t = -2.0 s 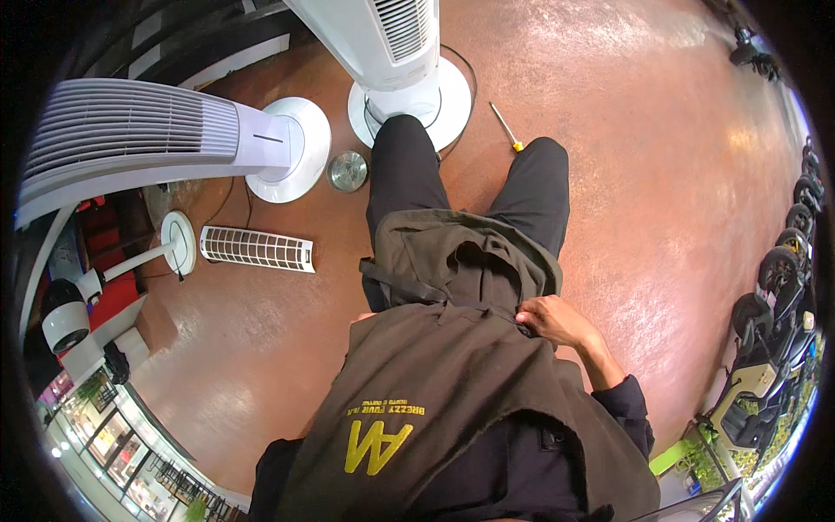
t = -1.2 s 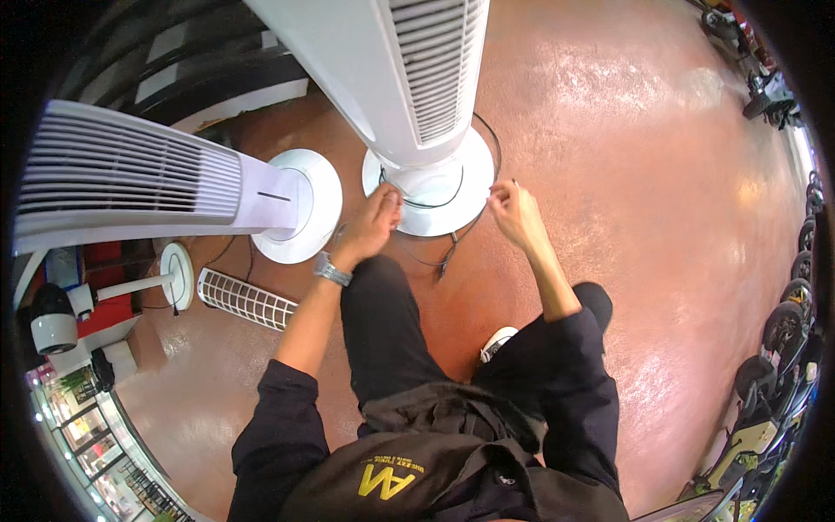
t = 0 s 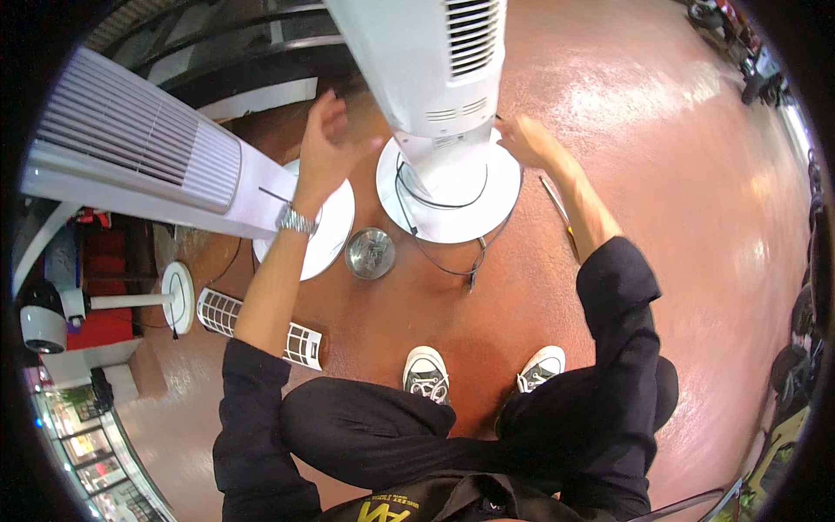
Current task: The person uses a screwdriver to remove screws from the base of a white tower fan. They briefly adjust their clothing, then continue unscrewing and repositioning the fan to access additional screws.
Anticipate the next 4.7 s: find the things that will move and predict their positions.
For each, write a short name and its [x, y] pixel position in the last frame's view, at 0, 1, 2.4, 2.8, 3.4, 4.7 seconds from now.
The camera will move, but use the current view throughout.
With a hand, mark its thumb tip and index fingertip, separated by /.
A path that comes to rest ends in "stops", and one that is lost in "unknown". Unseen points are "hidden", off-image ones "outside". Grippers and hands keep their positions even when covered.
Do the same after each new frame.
yellow and black screwdriver: [568, 226] [568, 226] [568, 226] [576, 223] [493, 206] [525, 182]
white tower fan: [433, 72] [428, 76] [425, 79] [413, 67] [424, 68] [440, 75]
left hand: [384, 148]/[340, 100] [381, 77]/[351, 50] [477, 112]/[420, 23] [434, 95]/[386, 19] [437, 97]/[396, 23] [415, 86]/[360, 44]
right hand: [507, 141]/[502, 131] [491, 108]/[491, 87] unknown

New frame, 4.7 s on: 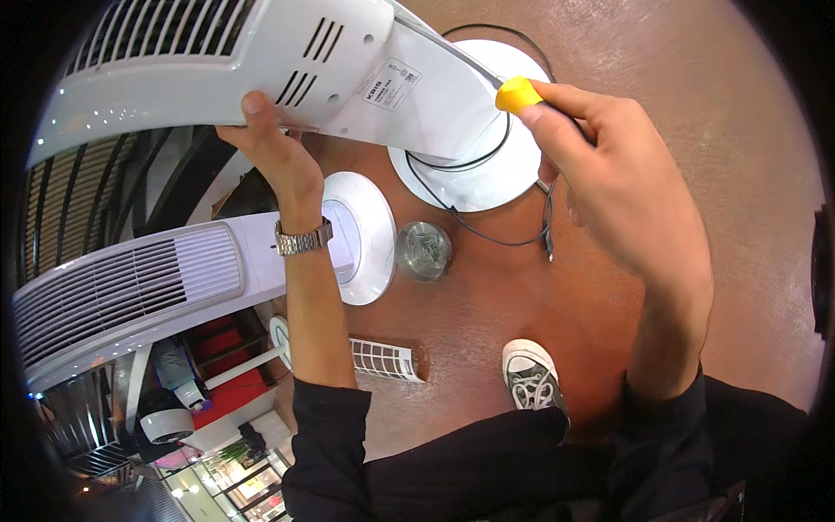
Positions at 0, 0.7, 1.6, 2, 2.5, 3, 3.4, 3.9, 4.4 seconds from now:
yellow and black screwdriver: [515, 94] [576, 75] [582, 61] [577, 72] [568, 81] [571, 79] [575, 64] [568, 72] [554, 83]
white tower fan: [267, 63] [224, 56] [214, 43] [266, 54] stops
left hand: [254, 99]/[222, 92] [374, 112]/[267, 69] [372, 111]/[267, 73] [498, 109]/[479, 95] [482, 25]/[505, 34] [470, 27]/[495, 30] [467, 21]/[491, 20] [463, 20]/[488, 17] [448, 30]/[472, 27]
right hand: [527, 113]/[524, 103] [559, 69]/[553, 97] [584, 99]/[572, 61] [565, 124]/[552, 80] [610, 120]/[597, 111] [586, 161]/[590, 108] [595, 131]/[608, 88] [597, 142]/[606, 102] [583, 153]/[598, 113]

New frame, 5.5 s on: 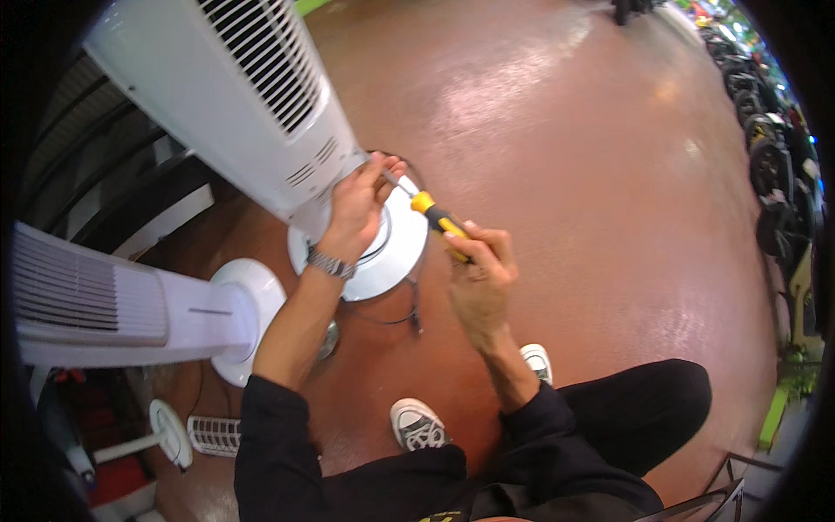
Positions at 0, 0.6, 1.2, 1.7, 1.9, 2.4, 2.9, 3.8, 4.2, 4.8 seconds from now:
yellow and black screwdriver: [421, 202] [413, 199] [402, 198] [406, 198] [410, 207] [415, 204] [414, 201] [411, 199] [414, 199] [426, 211]
left hand: [376, 155]/[385, 157] [347, 154]/[360, 151] [337, 148]/[350, 146] [341, 153]/[354, 149] [343, 154]/[357, 150] [343, 153]/[360, 148] [343, 149]/[362, 141] [339, 148]/[354, 139] [339, 148]/[349, 136] [329, 149]/[348, 136]
right hand: [449, 246]/[451, 234] [447, 255]/[464, 233] [449, 255]/[464, 239] [456, 261]/[467, 243] [463, 254]/[489, 227] [466, 253]/[489, 227] [460, 261]/[488, 233] [464, 266]/[498, 238] [471, 264]/[495, 241] [459, 268]/[476, 254]

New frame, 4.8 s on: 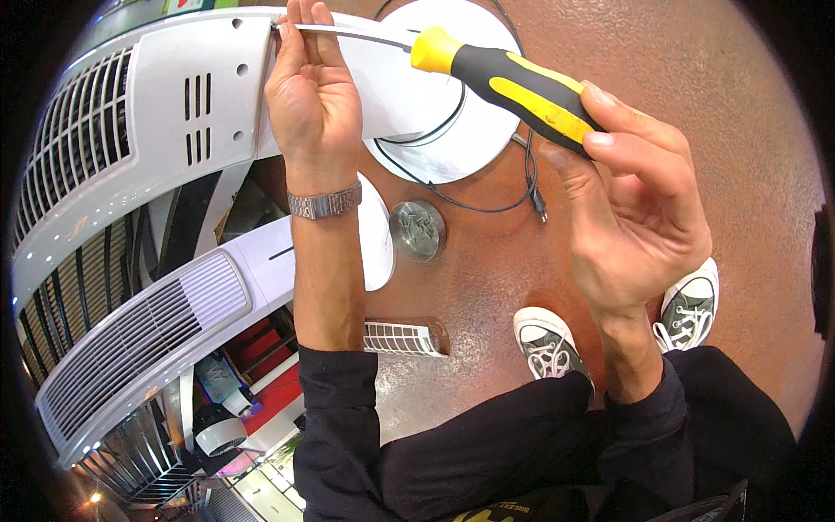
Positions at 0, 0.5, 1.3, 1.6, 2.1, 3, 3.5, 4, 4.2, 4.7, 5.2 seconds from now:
yellow and black screwdriver: [434, 51] [519, 34] [451, 41] [428, 34] [426, 34] [392, 25] [398, 15] [401, 20] [408, 44] [421, 51] [477, 41]
small metal screw: [277, 26] [277, 26] [277, 26] [277, 26] [277, 26] [278, 24] [278, 24] [280, 23] [281, 23] [315, 24] [369, 80]
left hand: [268, 41]/[286, 7] [279, 27]/[298, 4] [275, 64]/[291, 43] [279, 42]/[295, 19] [278, 39]/[294, 16] [276, 36]/[296, 9] [277, 33]/[288, 11] [279, 32]/[293, 13] [275, 36]/[288, 18] [279, 39]/[293, 22] [282, 30]/[293, 14]
right hand: [562, 154]/[590, 126] [629, 146]/[671, 135] [587, 142]/[635, 135] [573, 138]/[617, 136] [572, 139]/[616, 137] [570, 129]/[612, 50] [544, 134]/[602, 29] [548, 135]/[619, 20] [524, 110]/[561, 24] [532, 136]/[519, 116] [584, 132]/[616, 119]

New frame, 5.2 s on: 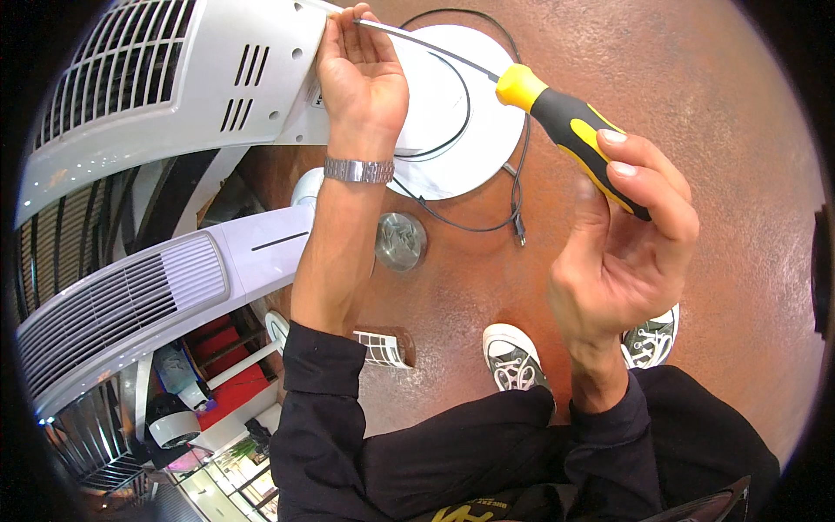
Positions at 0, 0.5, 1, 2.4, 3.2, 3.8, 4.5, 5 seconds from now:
yellow and black screwdriver: [518, 86] [587, 78] [540, 100] [419, 157] [395, 155] [371, 164] [371, 161] [388, 146]
white tower fan: [215, 84] [215, 84] [215, 84] [207, 98] [206, 100] [203, 98] [204, 98] [266, 155]
small metal screw: [377, 91] [416, 163] hidden hidden hidden hidden hidden hidden
left hand: [321, 26]/[337, 14] [397, 171]/[406, 177] [366, 219]/[367, 210] [275, 138]/[233, 144] [297, 99]/[222, 86] [299, 105]/[215, 90] [300, 105]/[219, 94] [339, 107]/[366, 102]
right hand: [581, 168]/[610, 162] [646, 165]/[682, 140] [621, 171]/[638, 138] [502, 194]/[487, 171] [488, 151]/[441, 210] [403, 200]/[424, 179] [421, 216]/[401, 213] [427, 213]/[407, 204]

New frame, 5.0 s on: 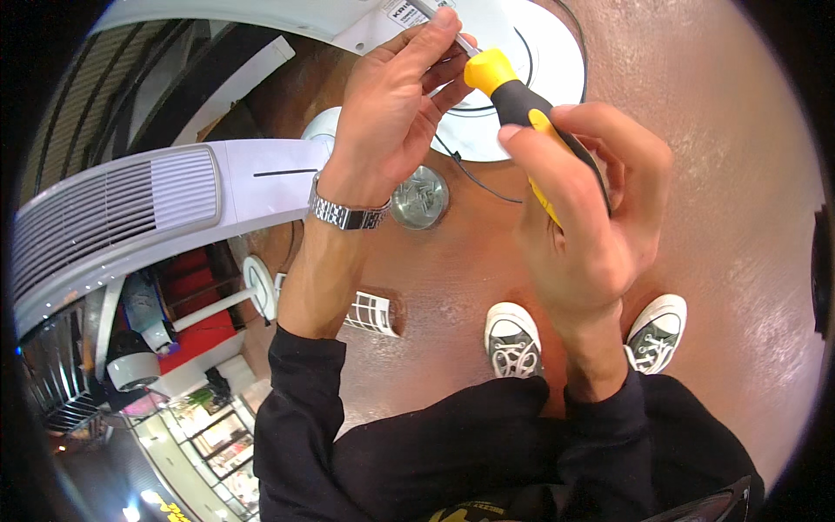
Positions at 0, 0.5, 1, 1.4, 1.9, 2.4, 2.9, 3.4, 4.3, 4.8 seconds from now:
yellow and black screwdriver: [488, 72] [500, 78] [502, 72] [495, 77] [500, 82] [503, 83] [505, 85] [499, 80] [504, 86] [489, 92]
left hand: [431, 24]/[455, 31] [431, 20]/[460, 27] [433, 15]/[466, 13] [446, 15]/[479, 22] [442, 16]/[472, 18] [439, 14]/[462, 15] [438, 13]/[461, 10] [438, 15]/[465, 16] [422, 15]/[453, 15] [416, 15]/[444, 7]
right hand: [523, 150]/[531, 124] [523, 179]/[552, 162] [535, 200]/[603, 150] [529, 215]/[561, 204] [546, 205]/[572, 188] [545, 200]/[569, 182] [533, 202]/[571, 153] [538, 202]/[576, 167] [549, 192]/[580, 150] [526, 203]/[586, 164]

